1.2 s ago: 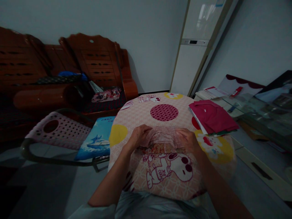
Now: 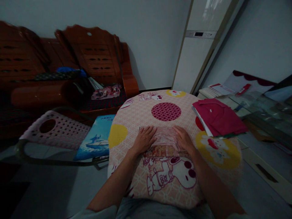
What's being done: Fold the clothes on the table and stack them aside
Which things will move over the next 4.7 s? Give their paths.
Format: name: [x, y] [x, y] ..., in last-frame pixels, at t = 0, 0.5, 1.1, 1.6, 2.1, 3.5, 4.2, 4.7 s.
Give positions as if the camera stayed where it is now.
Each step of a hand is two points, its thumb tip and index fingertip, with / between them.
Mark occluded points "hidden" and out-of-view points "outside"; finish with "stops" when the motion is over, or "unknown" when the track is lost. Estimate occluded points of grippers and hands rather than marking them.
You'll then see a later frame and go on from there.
pale pink patterned garment: [163, 141] [163, 141] [161, 140] [163, 140] [163, 140] [165, 141] [203, 120] [220, 117]
left hand: [156, 138]/[157, 129] [156, 139]/[157, 129] [143, 130]/[144, 124] [142, 130]/[138, 127] [143, 130]/[140, 131] [142, 131]/[142, 132] [187, 93]/[187, 94] [190, 115]/[194, 108]
right hand: [177, 133]/[172, 127] [171, 135]/[170, 128] [175, 134]/[173, 127] [185, 131]/[186, 127] [184, 131]/[185, 128] [185, 132]/[185, 127] [228, 128]/[233, 125] [242, 133]/[248, 128]

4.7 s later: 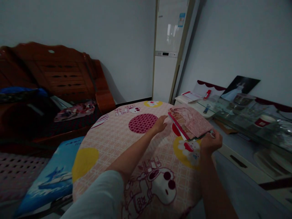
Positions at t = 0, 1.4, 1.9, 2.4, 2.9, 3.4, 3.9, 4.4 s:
pale pink patterned garment: [190, 122] [149, 144] [131, 129] [90, 143] [87, 149] [98, 152] hidden hidden
magenta shirt: [178, 125] [187, 120] [185, 120] [156, 121] [142, 141] [149, 151] [105, 142] [104, 151]
left hand: [166, 124]/[169, 117] [142, 142]/[140, 141] [105, 111]/[108, 112] [111, 147]/[110, 155] [109, 143]/[110, 150] [139, 142]/[137, 136] [99, 124]/[92, 119] [110, 132]/[102, 127]
right hand: [208, 134]/[212, 129] [188, 123]/[192, 120] [196, 121]/[196, 118] [160, 114]/[159, 113] [156, 127]/[156, 127] [154, 147]/[155, 147] [120, 161]/[119, 161] [108, 180]/[111, 176]

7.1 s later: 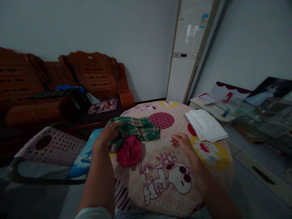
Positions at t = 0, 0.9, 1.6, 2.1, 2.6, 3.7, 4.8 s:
green plaid garment: hidden [128, 124] [126, 128] [143, 122] stops
white shirt with colorful print: [206, 125] [206, 125] [205, 123] [172, 132] hidden [120, 127] [118, 129]
plain white shirt: hidden hidden hidden [205, 124] [205, 124] [205, 124] [178, 134]
right hand: [173, 136]/[173, 140] [180, 136]/[178, 139] [211, 132]/[208, 130] [188, 129]/[186, 131] [183, 130]/[181, 132] [204, 133]/[205, 131] [180, 144]/[179, 149]

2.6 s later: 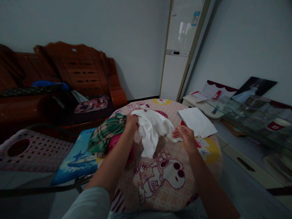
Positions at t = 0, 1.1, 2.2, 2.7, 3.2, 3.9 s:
white shirt with colorful print: hidden [111, 127] [95, 141] stops
plain white shirt: [198, 122] [197, 121] [172, 132] [155, 144] [146, 138] [116, 123]
right hand: [177, 128]/[175, 130] [197, 130]/[197, 128] [174, 142]/[174, 147] [188, 128]/[185, 135] [162, 136]/[165, 140] [147, 131]/[144, 129]

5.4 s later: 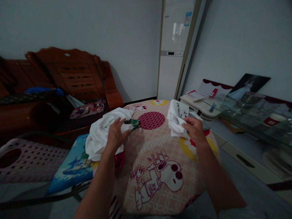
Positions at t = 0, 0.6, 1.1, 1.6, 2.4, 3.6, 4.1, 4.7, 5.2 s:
white shirt with black lettering: [180, 118] [148, 138] [145, 150] [143, 128] [109, 127] [107, 130] stops
gray shirt with white trim: hidden [190, 121] [190, 121] [190, 121] [192, 120] [147, 159] [146, 162] [146, 160] [158, 155]
left hand: [130, 131]/[127, 119] [141, 124]/[146, 125] [145, 136]/[146, 125] [130, 115]/[134, 112] [119, 129]/[116, 121] [133, 139]/[136, 133] [134, 143]/[133, 133] [127, 146]/[130, 138] [138, 152]/[141, 144]
right hand: [184, 124]/[182, 123] [169, 136]/[167, 140] unknown

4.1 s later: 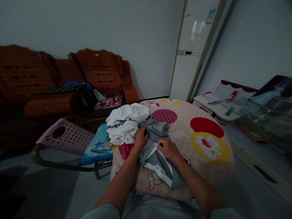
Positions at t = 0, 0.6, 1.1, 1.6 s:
gray shirt with white trim: [158, 152] [158, 150] [168, 148] [169, 148]
left hand: [147, 135]/[147, 126] [142, 136]/[144, 130] [151, 143]/[154, 136] [153, 145]/[158, 135]
right hand: [159, 146]/[158, 149] [168, 143]/[167, 144] [191, 144]/[188, 144] [190, 143]/[188, 143]

